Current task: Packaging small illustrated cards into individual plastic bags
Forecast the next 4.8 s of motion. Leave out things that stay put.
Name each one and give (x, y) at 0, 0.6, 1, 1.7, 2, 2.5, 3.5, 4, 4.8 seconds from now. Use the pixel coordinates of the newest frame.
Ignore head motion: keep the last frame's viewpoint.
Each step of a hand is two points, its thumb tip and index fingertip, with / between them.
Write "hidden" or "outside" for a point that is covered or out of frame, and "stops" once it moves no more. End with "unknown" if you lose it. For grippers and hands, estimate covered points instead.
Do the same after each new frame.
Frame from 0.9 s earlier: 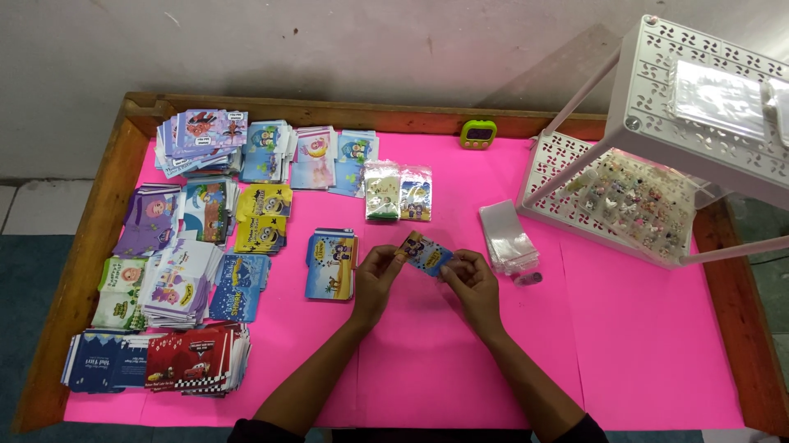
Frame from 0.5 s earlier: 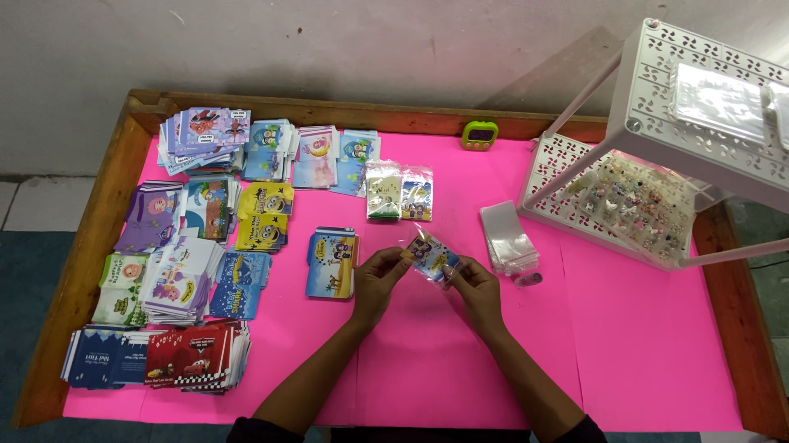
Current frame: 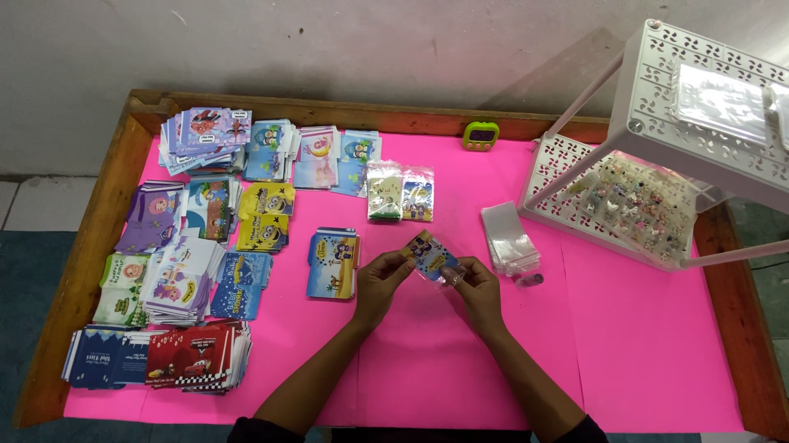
blue illustrated card in clear plastic bag: (432, 257) (428, 256) (428, 255) (429, 256) (434, 258) (429, 248) (440, 256) (428, 248) (457, 281)
left hand: (415, 261)/(412, 257) (415, 262)/(412, 257) (417, 262)/(412, 253) (416, 263)/(413, 256) (407, 258)/(407, 245) (418, 269)/(413, 263) (426, 271)/(425, 269) (416, 266)/(414, 262) (440, 296)/(434, 295)
right hand: (440, 272)/(444, 265) (442, 273)/(447, 265) (439, 274)/(445, 264) (442, 274)/(444, 269) (448, 271)/(451, 266) (443, 267)/(440, 258) (437, 277)/(443, 261) (463, 259)/(465, 248) (441, 270)/(448, 270)

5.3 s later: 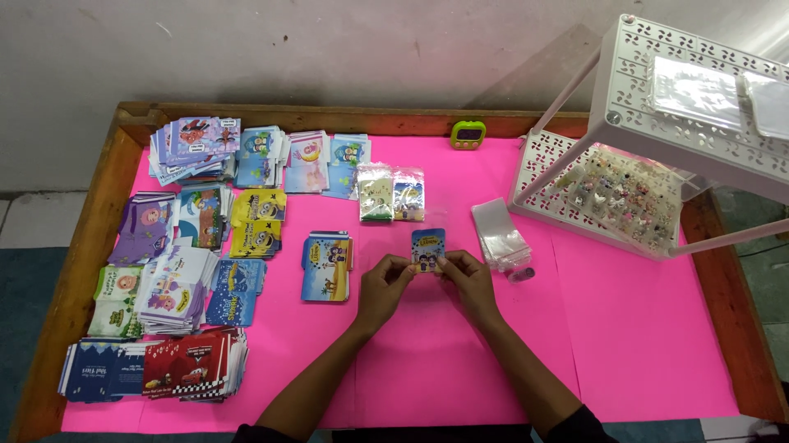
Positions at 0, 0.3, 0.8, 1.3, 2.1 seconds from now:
blue illustrated card in clear plastic bag: (428, 250) (423, 245) (409, 200) stops
right hand: (438, 263)/(437, 260) (430, 268)/(433, 257) (418, 216)/(429, 211) (413, 217)/(426, 214) (409, 221)/(424, 201)

